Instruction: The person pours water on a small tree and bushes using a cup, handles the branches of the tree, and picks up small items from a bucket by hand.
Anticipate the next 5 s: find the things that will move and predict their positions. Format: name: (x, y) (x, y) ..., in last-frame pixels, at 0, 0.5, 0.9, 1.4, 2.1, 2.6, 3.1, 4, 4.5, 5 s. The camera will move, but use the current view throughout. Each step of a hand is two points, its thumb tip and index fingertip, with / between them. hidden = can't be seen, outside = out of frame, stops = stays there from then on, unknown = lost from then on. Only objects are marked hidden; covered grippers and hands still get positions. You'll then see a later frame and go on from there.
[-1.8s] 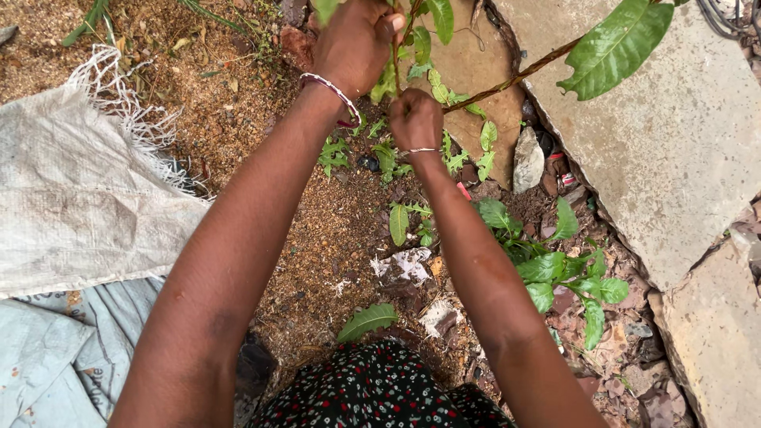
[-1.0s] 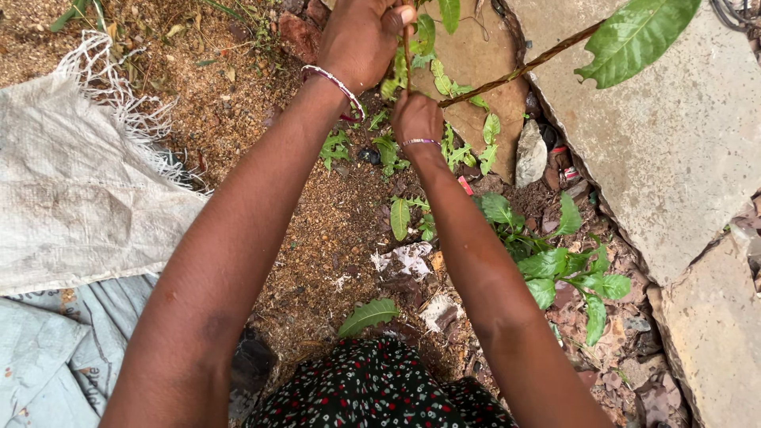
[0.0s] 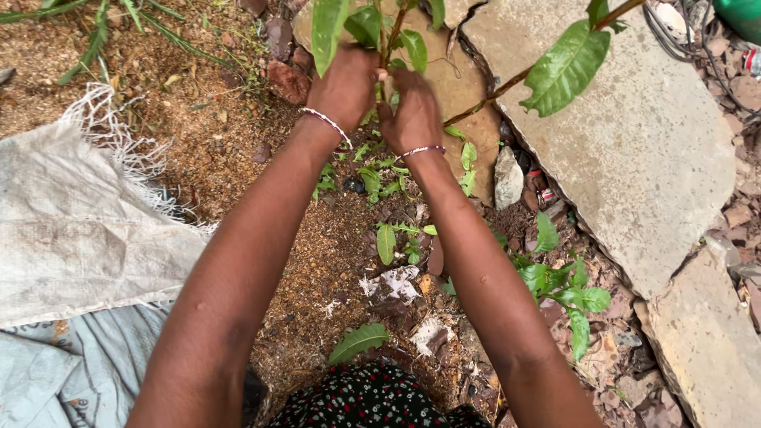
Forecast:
leafy guava sapling branch: (378, 38) (376, 44) (372, 60) (376, 69) (378, 79) (376, 88) (383, 95) (384, 105) stops
left hand: (368, 79)/(374, 67) (374, 89)/(372, 83) (358, 102)/(368, 71) (366, 106)/(370, 90) (367, 116)/(377, 105) (363, 83)/(361, 71) (374, 77)/(379, 74) (374, 94)/(373, 84) (366, 101)/(372, 91) (369, 105)/(375, 90)
right hand: (388, 105)/(392, 93) (376, 105)/(382, 100) (384, 111)/(383, 103) (388, 115)/(385, 107) (385, 120)/(383, 113) (385, 124)/(383, 117) (386, 130)/(389, 126) stops

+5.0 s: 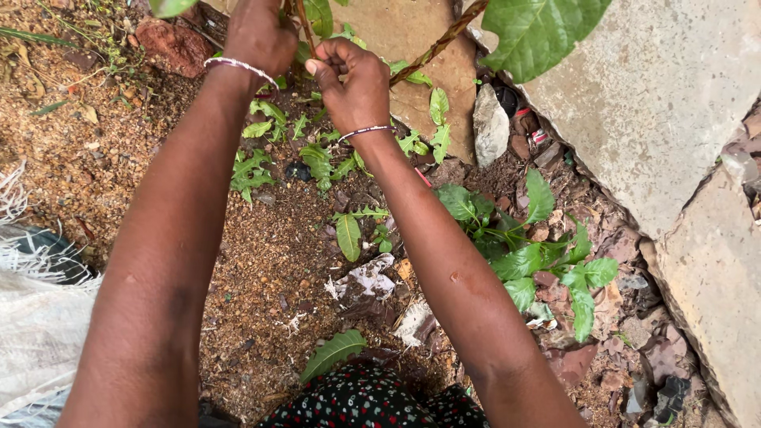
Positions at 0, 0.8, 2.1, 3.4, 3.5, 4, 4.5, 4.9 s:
leafy guava sapling branch: (306, 29) (310, 25) (249, 84) outside outside outside outside outside
left hand: (283, 28)/(287, 3) (299, 12)/(279, 31) (252, 53)/(254, 25) (254, 48)/(229, 39) (265, 82)/(241, 68) outside outside outside
right hand: (310, 63)/(316, 57) (313, 63)/(319, 61) (357, 93)/(356, 89) (422, 177)/(417, 179) (427, 138)/(430, 152) outside outside outside

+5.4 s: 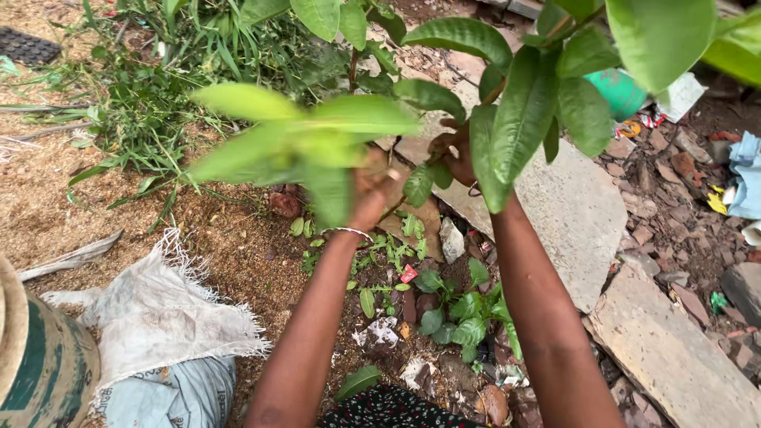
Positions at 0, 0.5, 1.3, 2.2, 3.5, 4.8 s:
leafy guava sapling branch: (315, 149) (192, 182) (183, 165) (183, 157) (171, 168) (160, 176)
left hand: (397, 171)/(373, 142) (283, 155)/(222, 145) (281, 156)/(230, 135) (291, 155)/(240, 127) (287, 156)/(237, 127) (282, 158)/(232, 128)
right hand: (439, 152)/(437, 142) (412, 234)/(417, 227) (376, 75)/(382, 84) (373, 111)/(374, 102) (359, 153)/(364, 158) (336, 78)/(340, 49)

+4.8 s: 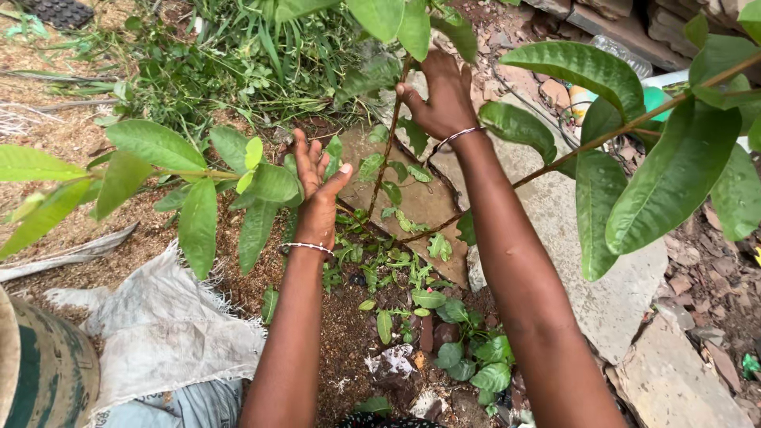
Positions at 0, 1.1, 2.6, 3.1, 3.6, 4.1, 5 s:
leafy guava sapling branch: (220, 176) (219, 181) (258, 152) (322, 356) stops
left hand: (349, 170)/(296, 131) (344, 168)/(294, 129) (380, 187)/(376, 154) (215, 266)/(171, 150) outside outside outside
right hand: (408, 88)/(415, 59) (430, 81)/(439, 92) (401, 161)/(401, 133) (480, 139)/(486, 130) (525, 230)/(615, 239) unknown

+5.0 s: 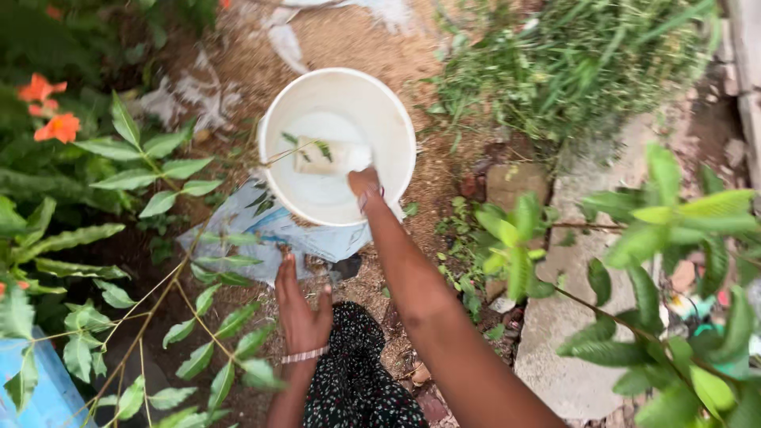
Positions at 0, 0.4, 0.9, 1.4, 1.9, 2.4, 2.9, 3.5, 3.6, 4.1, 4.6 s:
white plastic cup: (332, 158) (322, 143) (372, 192) outside outside outside outside outside outside outside outside
left hand: (325, 287)/(287, 256) (294, 330)/(251, 301) (325, 322)/(311, 297) (472, 332)/(485, 324) (555, 371)/(567, 348) outside outside outside outside outside outside/(562, 421)
right hand: (345, 169)/(351, 170) (352, 142)/(362, 147) (372, 208)/(375, 205) outside outside outside outside outside outside outside (641, 335)/(643, 320)

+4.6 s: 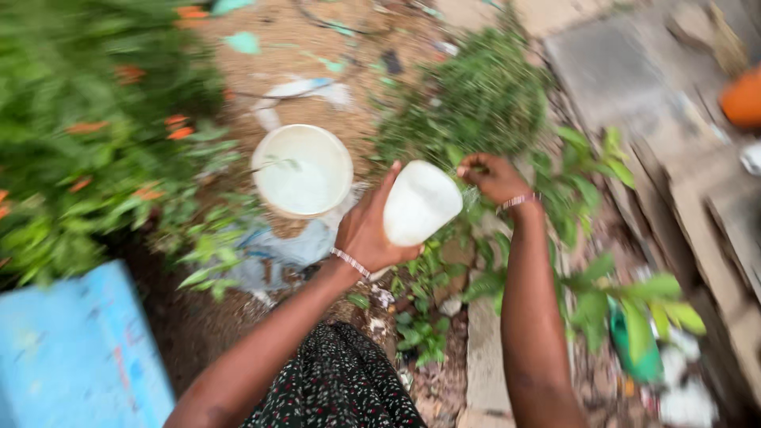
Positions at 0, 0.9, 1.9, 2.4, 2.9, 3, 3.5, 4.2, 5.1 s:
white plastic cup: (413, 212) (22, 282) outside outside outside outside outside outside outside
left hand: (417, 248)/(392, 160) (82, 307)/outside outside outside unknown
right hand: (459, 174)/(462, 170) (90, 157)/(99, 173) outside outside unknown

